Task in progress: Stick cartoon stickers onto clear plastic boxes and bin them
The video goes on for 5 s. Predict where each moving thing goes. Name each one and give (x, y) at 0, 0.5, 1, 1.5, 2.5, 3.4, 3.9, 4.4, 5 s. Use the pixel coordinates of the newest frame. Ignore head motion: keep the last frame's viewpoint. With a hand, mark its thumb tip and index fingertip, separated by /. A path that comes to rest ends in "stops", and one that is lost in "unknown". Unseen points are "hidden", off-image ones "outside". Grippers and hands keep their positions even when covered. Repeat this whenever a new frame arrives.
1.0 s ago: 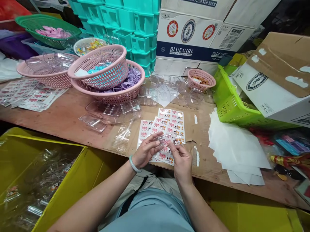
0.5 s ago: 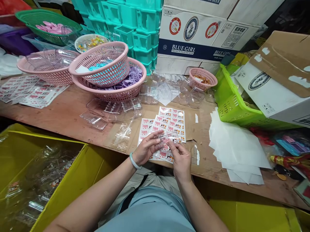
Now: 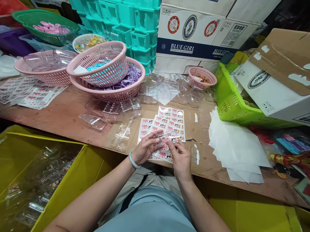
clear plastic box: (167, 137) (168, 137) (168, 137) (168, 138) (169, 139) (209, 127) (210, 128) stops
clear plastic box: hidden hidden hidden hidden hidden hidden (202, 97) (167, 137) (185, 128)
cartoon sticker sheet: (163, 139) (163, 139) (163, 139) (163, 139) (163, 139) (163, 139) (163, 139) (163, 139) (155, 140)
cartoon sticker: (165, 139) (167, 139) (167, 139) (167, 140) (167, 140) (206, 126) (206, 128) stops
left hand: (159, 140)/(162, 131) (159, 141)/(163, 132) (159, 140)/(162, 132) (160, 140)/(163, 132) (165, 142)/(164, 133) (169, 148)/(173, 134) (163, 148)/(166, 134) (169, 139)/(163, 121) (130, 145)/(132, 144)
right hand: (168, 143)/(166, 147) (169, 143)/(167, 148) (169, 143)/(167, 147) (168, 143)/(166, 146) (174, 141)/(174, 139) (205, 123)/(212, 119) (195, 101)/(204, 99) (164, 145)/(173, 128) (148, 163)/(148, 143)

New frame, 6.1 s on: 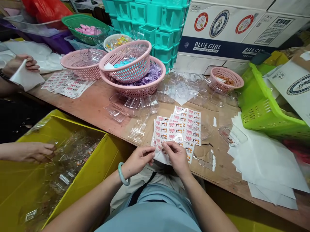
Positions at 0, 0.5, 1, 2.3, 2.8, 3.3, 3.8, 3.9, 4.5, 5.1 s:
clear plastic box: (203, 131) (203, 131) (203, 131) (203, 131) (210, 132) (190, 142) (185, 140) (180, 142) (177, 141) (177, 141)
cartoon sticker sheet: (169, 144) (168, 143) (168, 141) (177, 138) stops
cartoon sticker: hidden hidden (164, 147) (172, 140) (186, 137) (188, 135) (180, 136) (181, 139) (178, 140) (178, 141)
left hand: (159, 154)/(161, 153) (159, 152)/(160, 151) (160, 150)/(160, 152) (166, 143)/(170, 144) (186, 139)/(184, 134) (184, 141)/(186, 128) (175, 136)/(173, 131) (175, 136)/(174, 130) (173, 137)/(174, 130) (176, 140)/(174, 132)
right hand: (163, 146)/(160, 147) (162, 148)/(159, 146) (161, 147)/(158, 147) (169, 148)/(169, 137) (201, 135)/(210, 124) (195, 154)/(196, 121) (201, 134)/(198, 132) (193, 139)/(190, 140) (183, 140)/(182, 143) (181, 140)/(179, 142)

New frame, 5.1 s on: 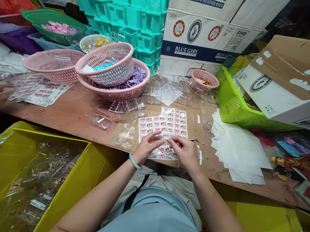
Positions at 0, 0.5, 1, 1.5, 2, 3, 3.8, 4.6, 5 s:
clear plastic box: (166, 141) (171, 139) (220, 148) stops
clear plastic box: hidden hidden hidden hidden hidden hidden (202, 95) (205, 89) (189, 132)
cartoon sticker sheet: (165, 138) (165, 138) (165, 138) (154, 142) (160, 144) (160, 142) (161, 145) stops
cartoon sticker: (165, 141) (175, 143) (218, 150) (216, 151) (216, 151) (216, 151) hidden hidden hidden
cartoon sticker: hidden hidden hidden hidden (153, 147) (154, 146) (171, 133) (174, 126) (168, 127)
left hand: (164, 141)/(162, 132) (171, 145)/(166, 135) (165, 152)/(168, 147) (135, 155)/(135, 157) (151, 151)/(153, 149) (152, 149)/(155, 147) (170, 132)/(173, 135) (175, 126)/(176, 127) (164, 126)/(166, 124)
right hand: (169, 140)/(167, 142) (176, 143)/(183, 131) (204, 151)/(216, 144) (149, 161)/(144, 157) (151, 152)/(147, 144) (151, 147)/(150, 143) (170, 139)/(173, 128) (212, 91)/(216, 77) (185, 136)/(180, 132)

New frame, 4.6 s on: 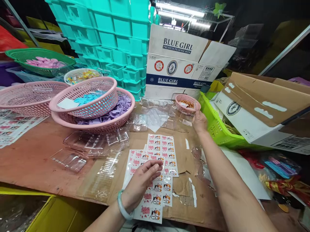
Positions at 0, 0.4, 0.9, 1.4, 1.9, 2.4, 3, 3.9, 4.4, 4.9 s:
clear plastic box: (187, 117) (171, 181) (151, 182) (150, 180) (150, 179) (151, 177) (156, 178) (198, 141) stops
cartoon sticker sheet: (152, 185) (152, 185) (152, 185) (152, 185) (152, 185) (152, 185) (152, 185) (148, 185) (143, 209) (144, 203)
cartoon sticker: (159, 164) (153, 166) (151, 180) (150, 183) (149, 183) (149, 184) (156, 188) hidden hidden hidden
left hand: (159, 165)/(162, 163) (147, 167)/(150, 160) (139, 186)/(140, 170) (139, 191)/(140, 172) (138, 191)/(141, 172) (142, 189)/(141, 174) (149, 193)/(145, 176) (128, 184)/(124, 168) (121, 230)/(117, 227) (130, 212)/(141, 205)
right hand: (195, 117)/(196, 105) (171, 177)/(164, 175) (157, 185)/(157, 188) (152, 186)/(151, 190) (152, 185)/(151, 191) (150, 186)/(150, 192) (156, 186)/(170, 165) (149, 182)/(153, 159) (135, 223)/(142, 190) (133, 202)/(129, 195)

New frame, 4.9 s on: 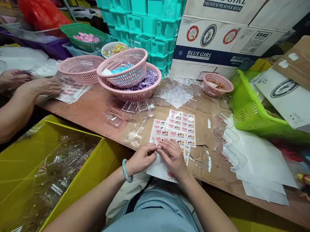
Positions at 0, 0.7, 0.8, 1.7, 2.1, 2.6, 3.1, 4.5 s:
clear plastic box: hidden hidden hidden (208, 101) (205, 98) (175, 134) (169, 140) (176, 139)
cartoon sticker sheet: (166, 156) (171, 150) (170, 150) stops
cartoon sticker: (163, 145) (168, 139) (171, 135) (175, 131) (179, 134) (169, 135) (169, 141) (175, 143)
left hand: (158, 154)/(165, 153) (163, 147)/(168, 144) (161, 146)/(165, 143) (173, 132)/(173, 130) (180, 133)/(181, 135) (168, 134)/(168, 131) (162, 137)/(165, 132) (173, 145)/(174, 135)
right hand: (159, 150)/(157, 145) (165, 141)/(162, 139) (171, 136)/(168, 134) (199, 118)/(195, 117) (211, 98)/(225, 92) (178, 142)/(179, 132) (173, 139)/(173, 140) (179, 143)/(181, 131)

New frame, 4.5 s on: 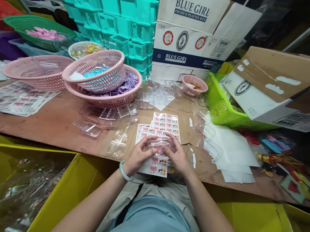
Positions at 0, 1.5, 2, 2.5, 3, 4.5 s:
clear plastic box: (160, 144) (193, 119) stops
cartoon sticker sheet: (155, 154) (150, 161) (153, 161) (154, 159) (151, 151) (151, 151)
cartoon sticker: hidden hidden (152, 137) (153, 134) (158, 130) (150, 136)
left hand: (158, 150)/(158, 139) (146, 142)/(149, 140) (148, 142)/(151, 141) (150, 139)/(151, 138) (154, 132)/(160, 134) (147, 137)/(153, 133)
right hand: (164, 147)/(166, 134) (146, 143)/(144, 136) (148, 143)/(147, 137) (154, 137)/(151, 131) (159, 139)/(155, 129) (162, 138)/(174, 124)

